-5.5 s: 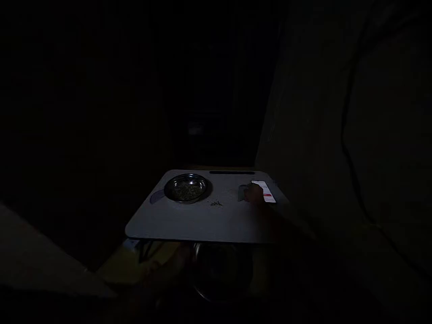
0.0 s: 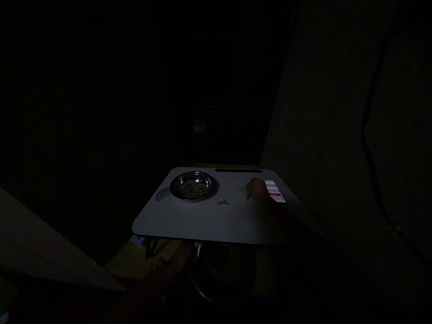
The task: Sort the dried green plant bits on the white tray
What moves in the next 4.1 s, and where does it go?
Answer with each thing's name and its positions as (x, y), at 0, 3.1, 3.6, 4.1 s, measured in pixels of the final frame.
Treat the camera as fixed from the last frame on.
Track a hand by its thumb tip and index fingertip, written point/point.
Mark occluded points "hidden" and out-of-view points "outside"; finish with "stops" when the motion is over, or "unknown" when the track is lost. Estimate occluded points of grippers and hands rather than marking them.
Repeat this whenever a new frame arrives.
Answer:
small translucent plastic scraper card: (249, 190) (239, 184) (237, 198) (238, 191)
right hand: (250, 186)/(251, 187) (246, 182)/(242, 182) (242, 192)/(237, 195) (243, 189)/(239, 189)

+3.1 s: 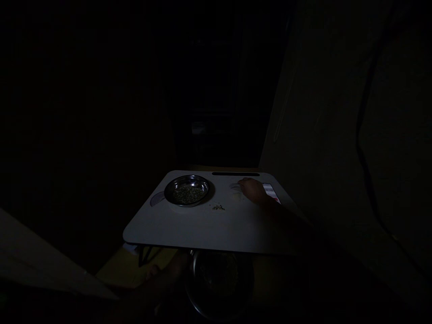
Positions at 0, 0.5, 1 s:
small translucent plastic scraper card: (236, 188) (234, 203) (235, 195)
right hand: (243, 187)/(239, 186) (239, 197)/(234, 199) (240, 193)/(237, 193)

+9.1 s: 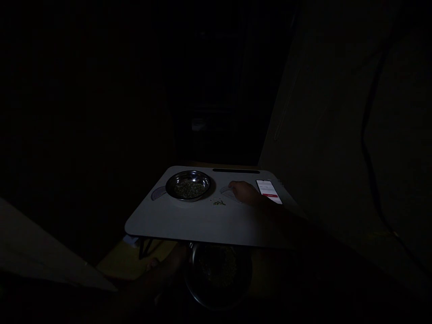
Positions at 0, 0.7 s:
small translucent plastic scraper card: (228, 192) (235, 200)
right hand: (234, 191)/(228, 187) (241, 197)/(236, 197)

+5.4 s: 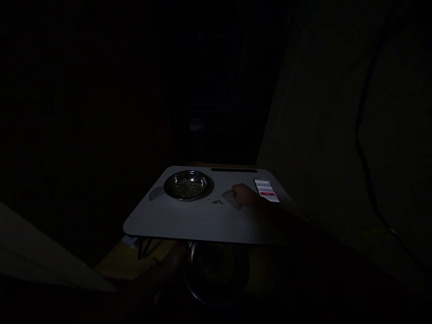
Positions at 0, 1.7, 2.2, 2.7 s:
left hand: (192, 249)/(197, 240) (192, 254)/(199, 245) (193, 250)/(193, 252) (191, 248)/(193, 248)

